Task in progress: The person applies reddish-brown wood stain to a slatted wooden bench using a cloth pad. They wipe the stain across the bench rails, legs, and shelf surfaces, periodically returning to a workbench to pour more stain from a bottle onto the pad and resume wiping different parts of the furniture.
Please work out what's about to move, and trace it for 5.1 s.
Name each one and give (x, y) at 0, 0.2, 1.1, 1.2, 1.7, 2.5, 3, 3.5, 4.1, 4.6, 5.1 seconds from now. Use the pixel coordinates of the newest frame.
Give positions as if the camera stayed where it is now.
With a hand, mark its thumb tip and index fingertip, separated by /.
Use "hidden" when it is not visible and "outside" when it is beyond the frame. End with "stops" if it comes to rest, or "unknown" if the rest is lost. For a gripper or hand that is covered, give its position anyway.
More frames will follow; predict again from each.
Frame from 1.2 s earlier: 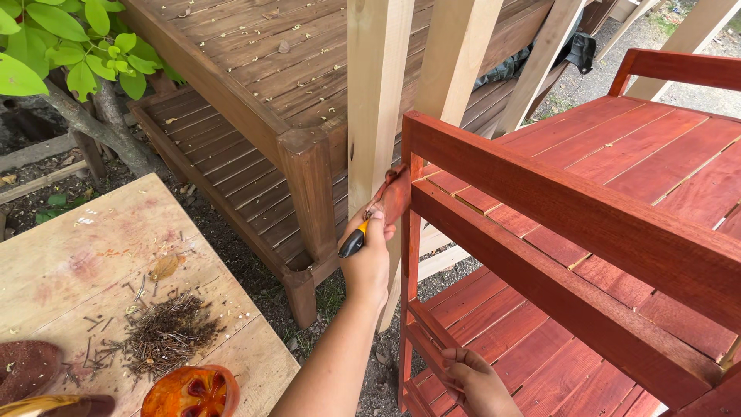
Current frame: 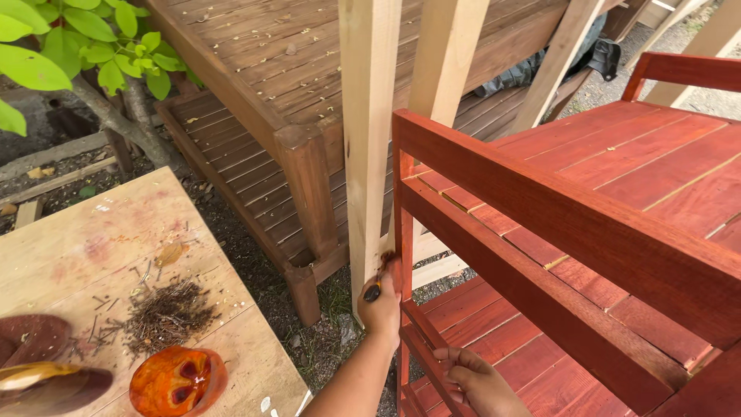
black and yellow brush wrapped in a stain cloth: (381, 275) (379, 260) (374, 135) (379, 161) (386, 309) (385, 332) (381, 304) (384, 308) (385, 327) (253, 294) (210, 355)
left hand: (386, 268)/(388, 270) (384, 256)/(387, 261) (378, 143)/(384, 148) (383, 163)/(386, 163) (390, 307)/(393, 310) (387, 324)/(390, 331) (382, 305)/(386, 307) (384, 302)/(388, 310) (386, 318)/(389, 324) (261, 298)/(258, 283) (216, 361)/(205, 349)
right hand: (449, 376)/(438, 358) (449, 377)/(438, 361) (434, 341)/(425, 325) (437, 346)/(427, 332) (442, 386)/(436, 369) (447, 401)/(442, 389) (447, 403)/(441, 389) (449, 413)/(441, 398) (450, 405)/(443, 390) (391, 358)/(382, 345) (342, 344)/(334, 331)

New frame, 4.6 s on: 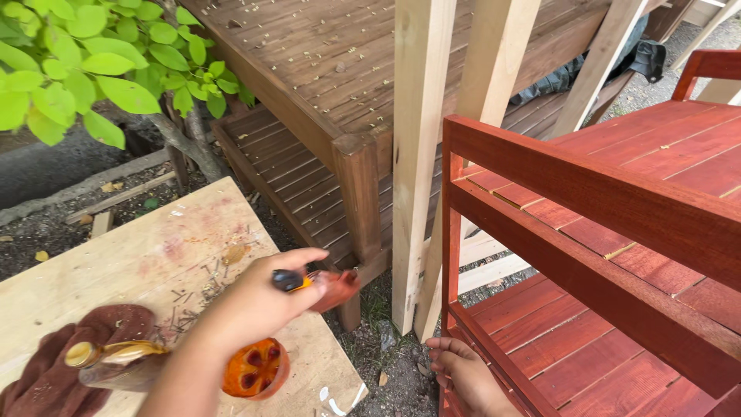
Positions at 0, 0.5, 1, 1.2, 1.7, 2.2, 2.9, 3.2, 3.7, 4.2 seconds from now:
black and yellow brush wrapped in a stain cloth: (317, 286) (271, 347) (303, 329) (301, 327) (289, 332) (259, 285) (543, 382) (619, 391) outside outside
orange plastic stain cup: (255, 368) (255, 368) (301, 337) (302, 342) (299, 336) (294, 337) hidden hidden hidden hidden
left hand: (325, 289)/(320, 277) (277, 352)/(266, 341) (310, 336)/(302, 325) (310, 333)/(300, 322) (297, 334)/(287, 323) (255, 276)/(276, 270) (529, 399)/(550, 392) (602, 414)/(631, 412) outside outside
right hand: (439, 359)/(429, 347) (391, 342)/(383, 330) (390, 347)/(381, 335) (373, 353)/(363, 341) (319, 366)/(327, 343) (352, 362)/(357, 344) outside/(505, 410) outside outside outside

